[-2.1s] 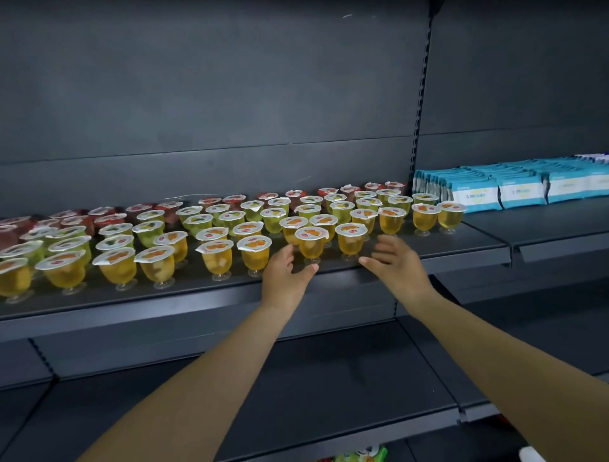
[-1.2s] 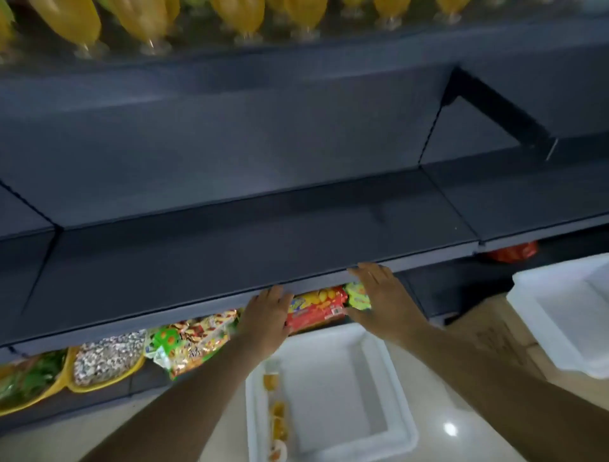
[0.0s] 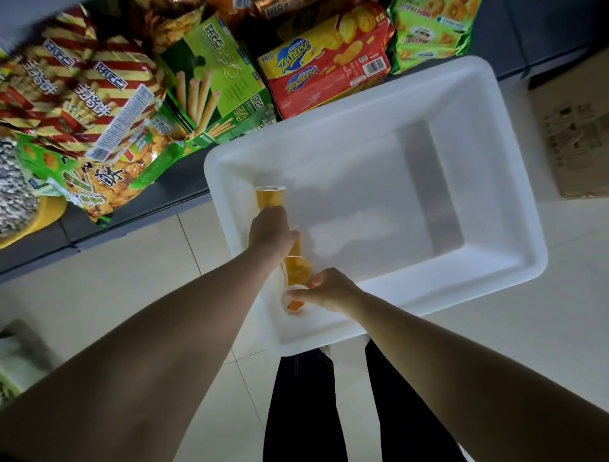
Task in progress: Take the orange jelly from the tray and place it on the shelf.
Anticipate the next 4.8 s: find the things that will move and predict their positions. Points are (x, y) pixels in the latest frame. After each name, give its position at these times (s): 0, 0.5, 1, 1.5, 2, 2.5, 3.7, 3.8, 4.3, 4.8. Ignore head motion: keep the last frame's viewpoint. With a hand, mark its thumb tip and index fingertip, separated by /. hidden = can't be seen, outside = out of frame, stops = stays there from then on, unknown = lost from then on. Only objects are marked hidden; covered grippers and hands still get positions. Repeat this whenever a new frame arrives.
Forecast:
orange jelly cup: (293, 245) (295, 250) (301, 242) (319, 197) (497, 48) hidden hidden hidden hidden hidden
orange jelly cup: (295, 301) (296, 304) (294, 299) (357, 242) outside hidden hidden hidden hidden hidden
left hand: (299, 226)/(284, 220) (311, 233)/(289, 227) (312, 231)/(292, 219) (312, 179)/(305, 189) (471, 55)/(478, 59) unknown
right hand: (284, 293)/(309, 297) (289, 295)/(300, 287) (286, 296)/(295, 287) (350, 235)/(352, 231) outside/(554, 36) unknown

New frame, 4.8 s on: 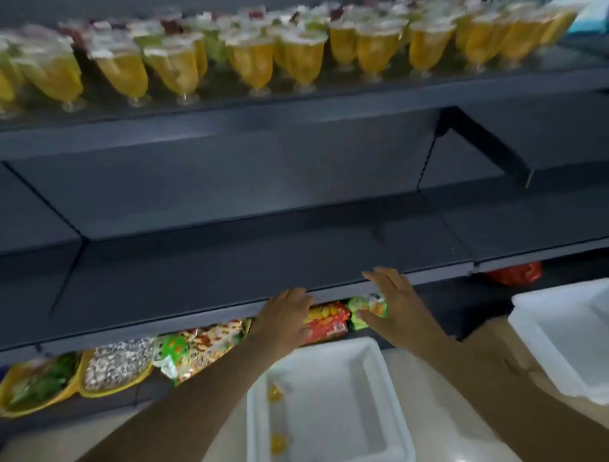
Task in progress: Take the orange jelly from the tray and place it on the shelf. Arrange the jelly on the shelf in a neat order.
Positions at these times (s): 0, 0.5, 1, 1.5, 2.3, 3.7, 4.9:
orange jelly cup: (276, 391) (276, 391) (280, 395) (292, 400) (367, 295) outside outside
orange jelly cup: (278, 443) (278, 443) (276, 445) (306, 432) (417, 295) outside outside
left hand: (313, 322)/(315, 289) (274, 399)/(268, 379) (280, 391)/(275, 385) (304, 396)/(296, 402) (379, 302)/(375, 291) (581, 40)/(562, 24) outside
right hand: (354, 310)/(362, 272) (292, 430)/(299, 400) (270, 461)/(274, 439) (301, 441)/(308, 434) (408, 310)/(405, 291) (602, 32)/(598, 18) outside

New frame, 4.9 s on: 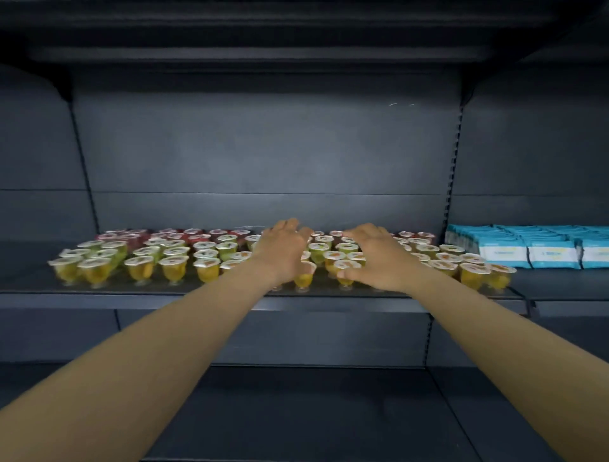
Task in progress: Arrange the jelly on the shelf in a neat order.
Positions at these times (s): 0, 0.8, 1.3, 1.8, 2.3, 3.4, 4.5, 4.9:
red jelly cup: hidden hidden (96, 226) (110, 230) (111, 231) (106, 232) stops
red jelly cup: hidden hidden (113, 226) (131, 232) (129, 233) stops
left hand: (315, 262)/(312, 224) (50, 227)/(47, 208) (97, 218)/(94, 216) (118, 228)/(107, 228) (118, 232)/(105, 227) (112, 224)/(121, 213) (173, 229)/(164, 228) (171, 233)/(163, 229)
right hand: (336, 272)/(339, 230) (92, 224)/(110, 197) (109, 219)/(128, 213) (123, 231)/(139, 226) (125, 232)/(135, 227) (121, 225)/(132, 214) (180, 228)/(191, 232) (178, 231)/(187, 231)

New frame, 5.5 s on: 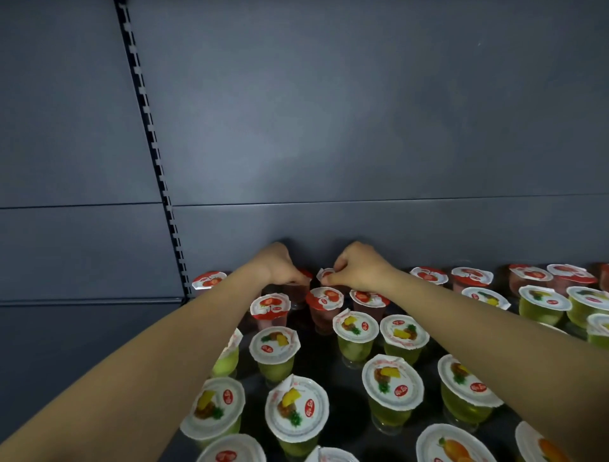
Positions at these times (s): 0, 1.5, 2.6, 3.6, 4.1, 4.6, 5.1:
red jelly cup: hidden (438, 281) (396, 277) hidden hidden (391, 278) (391, 278)
red jelly cup: hidden (470, 276) (422, 277) hidden hidden (420, 277) (420, 277)
left hand: (309, 281)/(291, 279) (459, 276)/(437, 270) (406, 281)/(387, 279) (595, 286)/(544, 239) outside/(557, 246) (562, 272)/(543, 272) (545, 273)/(529, 270)
right hand: (320, 280)/(340, 283) (475, 275)/(479, 270) (423, 284)/(432, 278) outside outside (591, 272)/(580, 266) (560, 275)/(596, 281)

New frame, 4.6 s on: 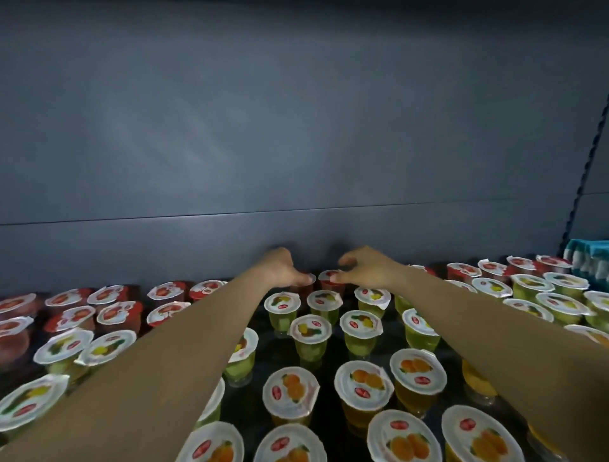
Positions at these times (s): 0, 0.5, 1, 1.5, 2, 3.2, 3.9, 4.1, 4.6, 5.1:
red jelly cup: (304, 282) (306, 281) (283, 277) (278, 282) (272, 283) stops
red jelly cup: (332, 279) (327, 278) (308, 277) stops
red jelly cup: hidden hidden hidden hidden (386, 278) (383, 276) (361, 275) (358, 275) (414, 272) (414, 272)
red jelly cup: hidden hidden hidden hidden (426, 277) (414, 274) (386, 268) (383, 274) hidden hidden
left hand: (315, 277)/(294, 279) (314, 279)/(295, 277) (288, 278)/(269, 279) (286, 284)/(267, 289) (342, 268)/(326, 237) (389, 283)/(373, 275) (364, 280)/(351, 281) (363, 280)/(349, 281) (426, 274)/(403, 235) outside/(552, 226)
right hand: (327, 277)/(337, 271) (320, 280)/(341, 284) (301, 278)/(317, 284) (299, 285)/(310, 283) (375, 258)/(370, 221) (420, 282)/(410, 262) (389, 271)/(385, 257) (385, 281)/(383, 266) (460, 264)/(450, 228) outside

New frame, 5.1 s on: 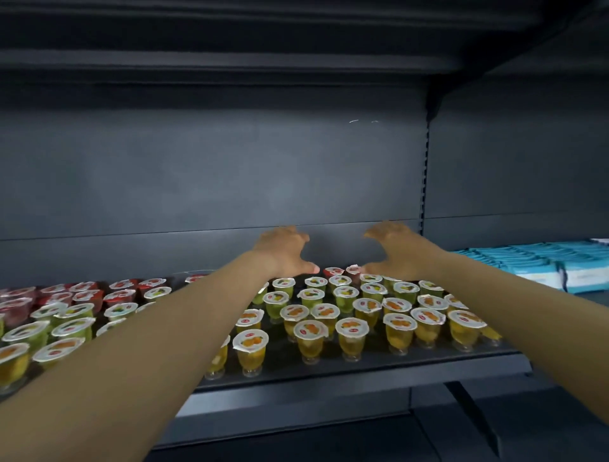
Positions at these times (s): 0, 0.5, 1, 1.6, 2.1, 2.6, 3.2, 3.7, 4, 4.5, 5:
red jelly cup: hidden (335, 272) (335, 272) (334, 273) (329, 272) (314, 272) (309, 272) (309, 272) (309, 272) (309, 272) hidden
red jelly cup: (356, 270) (356, 270) (356, 270) (354, 271) (352, 272) (336, 272) stops
red jelly cup: (333, 272) (333, 272) (333, 272) (333, 272) (333, 272) (333, 272) (333, 272) (333, 272) (393, 260) (389, 263) (375, 268)
red jelly cup: (355, 271) (355, 271) (355, 271) (355, 271) (355, 271) (355, 271) (355, 271) (355, 271) (405, 264) (404, 265) (398, 265)
left hand: (320, 264)/(309, 233) (339, 265)/(323, 237) (342, 262)/(327, 261) (343, 273)/(330, 270) (335, 273)/(325, 275) (317, 274)/(311, 274) (358, 249)/(350, 229) (388, 259)/(371, 251) (392, 268)/(376, 266) (389, 271)/(378, 266) (379, 263)/(366, 256)
right hand: (359, 266)/(360, 229) (395, 275)/(395, 241) (364, 266)/(362, 250) (352, 273)/(364, 273) (351, 273)/(360, 274) (339, 273)/(337, 270) (381, 248)/(377, 223) (408, 257)/(404, 240) (403, 269)/(399, 259) (402, 271)/(398, 259) (397, 264)/(393, 250)

